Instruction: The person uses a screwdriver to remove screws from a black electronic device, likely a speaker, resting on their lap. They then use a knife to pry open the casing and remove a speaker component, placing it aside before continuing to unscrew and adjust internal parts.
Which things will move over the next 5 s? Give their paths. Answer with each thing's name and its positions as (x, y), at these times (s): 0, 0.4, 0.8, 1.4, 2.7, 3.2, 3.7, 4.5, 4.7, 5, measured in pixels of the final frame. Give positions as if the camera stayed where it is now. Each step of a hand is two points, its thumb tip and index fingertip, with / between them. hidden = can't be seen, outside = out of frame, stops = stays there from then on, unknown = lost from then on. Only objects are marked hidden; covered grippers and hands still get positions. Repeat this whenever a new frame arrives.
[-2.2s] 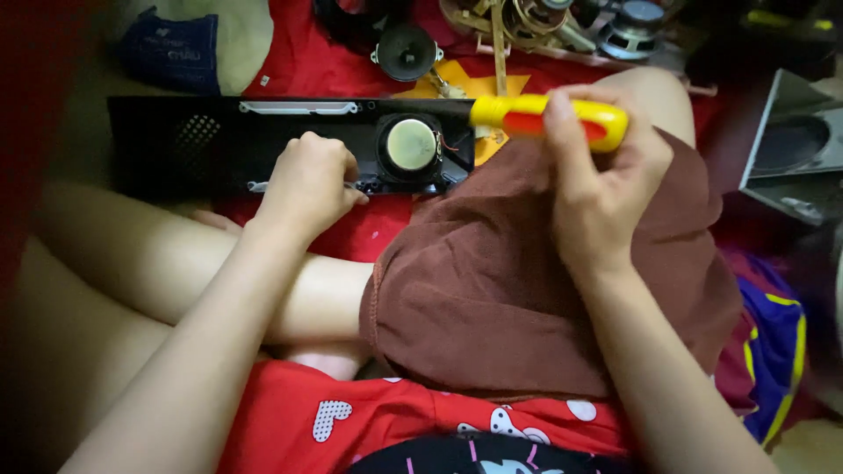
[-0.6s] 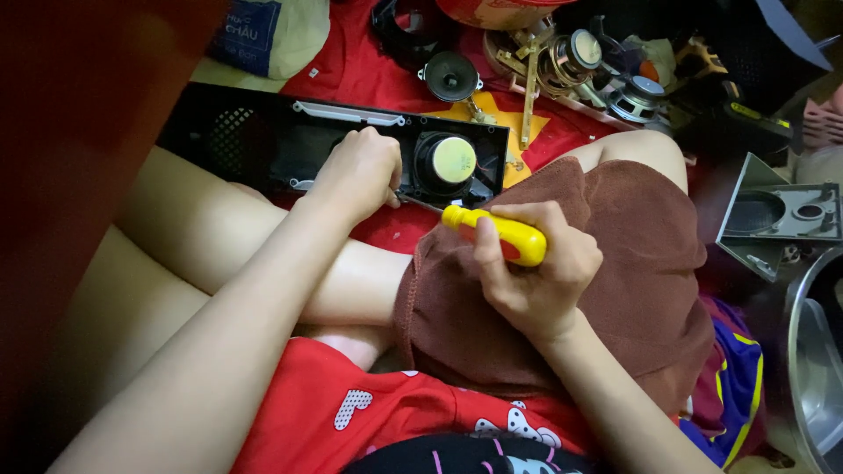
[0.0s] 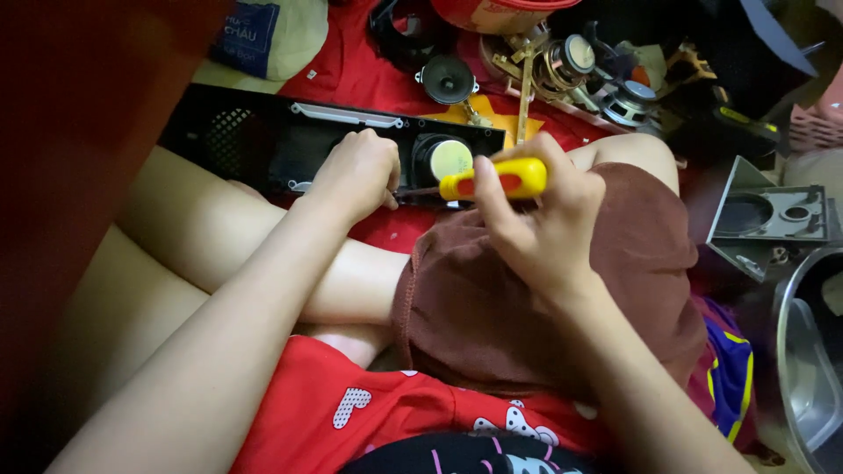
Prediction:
yellow and red screwdriver: (472, 184) (447, 172) (437, 148) (424, 116) (439, 111) (414, 136) (417, 140) (410, 130) (428, 131) (434, 131)
long black speaker panel: (321, 153) (326, 146) (332, 134) (336, 138) (332, 131) (337, 135) (344, 141) (342, 143) (344, 143) (349, 142)
left hand: (395, 203)/(393, 190) (389, 185)/(389, 190) (394, 165)/(392, 172) (397, 169)/(392, 184) (387, 216)/(380, 72) (402, 201)/(381, 85) (400, 194)/(380, 89) (395, 198)/(359, 88) (395, 195)/(363, 86) (395, 203)/(360, 85)
right hand: (480, 159)/(492, 163) (429, 194)/(432, 135) (403, 166)/(405, 132) (395, 122)/(455, 90) (406, 150)/(388, 106) (406, 137)/(448, 111) (423, 156)/(416, 79) (428, 152)/(420, 90) (452, 138)/(457, 99) (440, 139)/(465, 74)

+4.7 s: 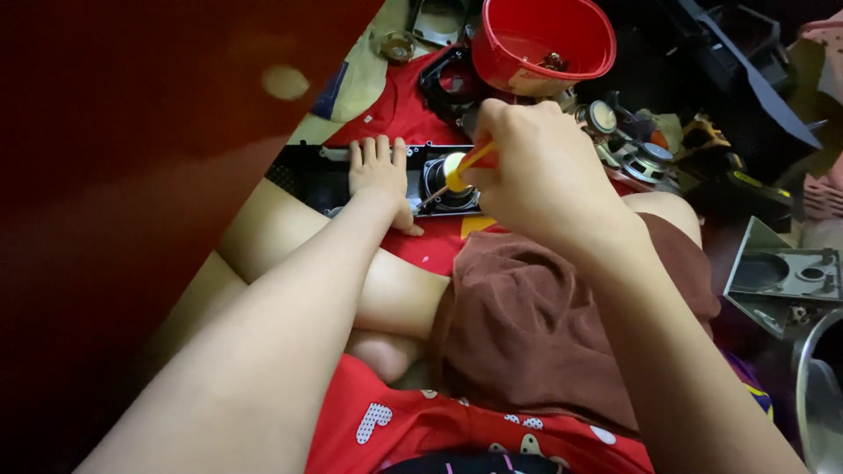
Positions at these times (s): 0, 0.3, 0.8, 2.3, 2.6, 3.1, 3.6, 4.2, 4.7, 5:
yellow and red screwdriver: (462, 171) (468, 171) (436, 151) (447, 185) (464, 151) (447, 190) (455, 182) (438, 182) (437, 200) (479, 195)
long black speaker panel: (371, 180) (376, 180) (373, 179) (357, 177) (356, 180) (351, 181) (355, 180) (359, 179) (364, 177) (356, 174)
left hand: (413, 231)/(393, 133) (413, 238)/(391, 133) (412, 235)/(394, 128) (414, 237)/(389, 130) (412, 238)/(386, 132) (408, 235)/(385, 133) (404, 229)/(387, 129) (398, 194)/(390, 132) (404, 236)/(391, 134) (401, 237)/(390, 129)
right hand: (483, 178)/(489, 146) (473, 178)/(498, 127) (422, 143)/(448, 114) (452, 152)/(497, 157) (447, 187)/(444, 153) (472, 201)/(466, 161) (450, 187)/(493, 157) (426, 188)/(468, 183) (453, 200)/(457, 192) (496, 180)/(506, 186)

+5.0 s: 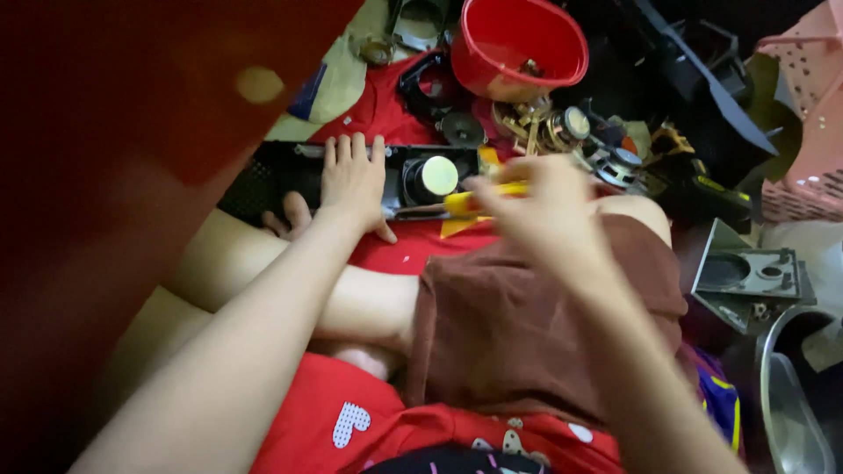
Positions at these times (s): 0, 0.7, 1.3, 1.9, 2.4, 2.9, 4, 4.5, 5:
yellow and red screwdriver: (464, 203) (558, 202) (524, 207) stops
long black speaker panel: (342, 180) (342, 181) (364, 167) (410, 139) (431, 151) (411, 144) (417, 156) (428, 154) (430, 141)
left hand: (388, 243)/(376, 136) (368, 237)/(367, 140) (364, 190)/(393, 116) (405, 189)/(451, 126) (469, 173)/(483, 141) (439, 162)/(448, 129) (435, 173)/(436, 141) (436, 176)/(440, 144) (427, 164)/(429, 129)
right hand: (480, 188)/(490, 194) (559, 206)/(576, 184) (434, 183)/(412, 186) (474, 156)/(458, 149) (476, 160)/(459, 146) (472, 163)/(449, 153) (496, 148)/(478, 147) (471, 159)/(456, 147) (462, 178)/(443, 165)

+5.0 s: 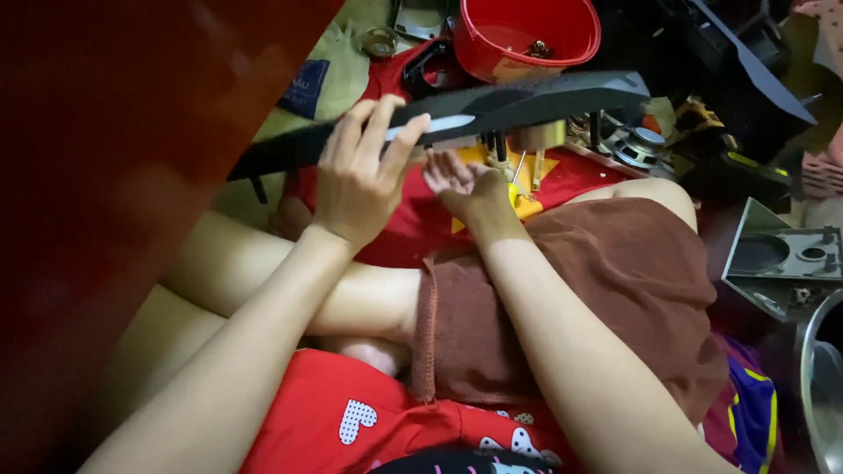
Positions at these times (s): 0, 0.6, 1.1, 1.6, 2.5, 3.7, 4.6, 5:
yellow and red screwdriver: (514, 192) (514, 192) (514, 192) (511, 194) (606, 173) (600, 181) (596, 169) (589, 164)
long black speaker panel: (428, 125) (417, 111) (386, 158) (372, 153) (356, 169) (347, 192) (366, 184) (369, 180)
left hand: (426, 150)/(426, 113) (410, 106)/(420, 80) (401, 145)/(403, 124) (370, 145)/(376, 122) (360, 134)/(361, 133) (360, 159)/(364, 164) (393, 155)/(389, 158) (418, 144)/(424, 124)
right hand: (474, 162)/(453, 151) (482, 168)/(477, 172) (546, 200)/(533, 183) (486, 198)/(523, 202) (580, 172)/(568, 202) (594, 175)/(581, 196) (589, 168)/(577, 193) (579, 167)/(570, 193)

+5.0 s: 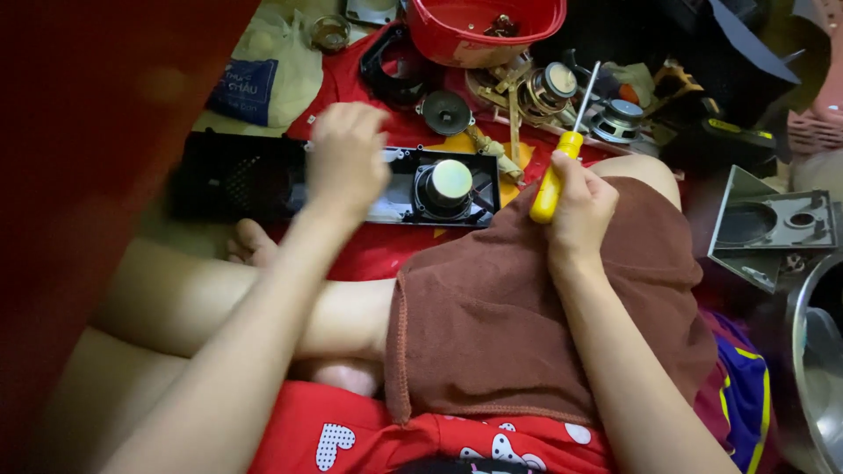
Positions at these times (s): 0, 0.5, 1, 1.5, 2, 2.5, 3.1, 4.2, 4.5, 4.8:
yellow and red screwdriver: (566, 149) (563, 149) (646, 148) (601, 94) (373, 211) (398, 243) (390, 405) stops
left hand: (384, 138)/(388, 116) (529, 210)/(503, 233) (574, 210)/(580, 199) (443, 205)/(427, 230) (354, 157)/(396, 176) (397, 173)/(426, 229) (396, 186)/(399, 179) (359, 192)/(361, 196) (346, 192)/(353, 192) (341, 191)/(352, 190)
right hand: (558, 151)/(550, 179) (557, 151)/(549, 178) (636, 146)/(613, 172) (578, 108)/(562, 145) (361, 241)/(396, 246) (442, 149)/(421, 141) (448, 129)/(432, 158) (438, 147)/(426, 160) (446, 148)/(437, 157) (448, 144)/(442, 157)

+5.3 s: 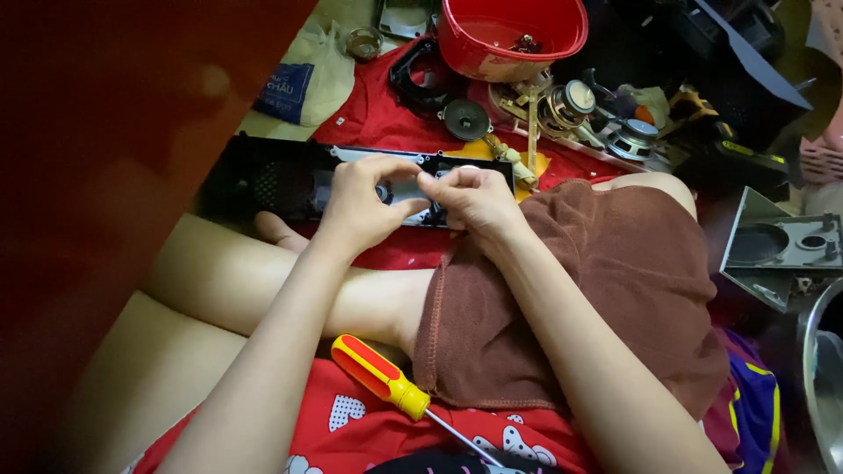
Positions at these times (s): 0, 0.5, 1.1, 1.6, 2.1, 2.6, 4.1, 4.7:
left hand: (425, 204)/(422, 175) (430, 199)/(431, 186) (387, 157)/(390, 168) (383, 156)/(381, 186) (451, 256)/(439, 276) (485, 250)/(470, 264) (479, 200)/(488, 200) (452, 192)/(456, 197)
right hand: (421, 178)/(435, 194) (415, 182)/(426, 200) (444, 191)/(441, 179) (483, 204)/(494, 213) (480, 248)/(485, 254) (528, 265)/(519, 253) (454, 222)/(475, 211) (445, 218)/(445, 215)

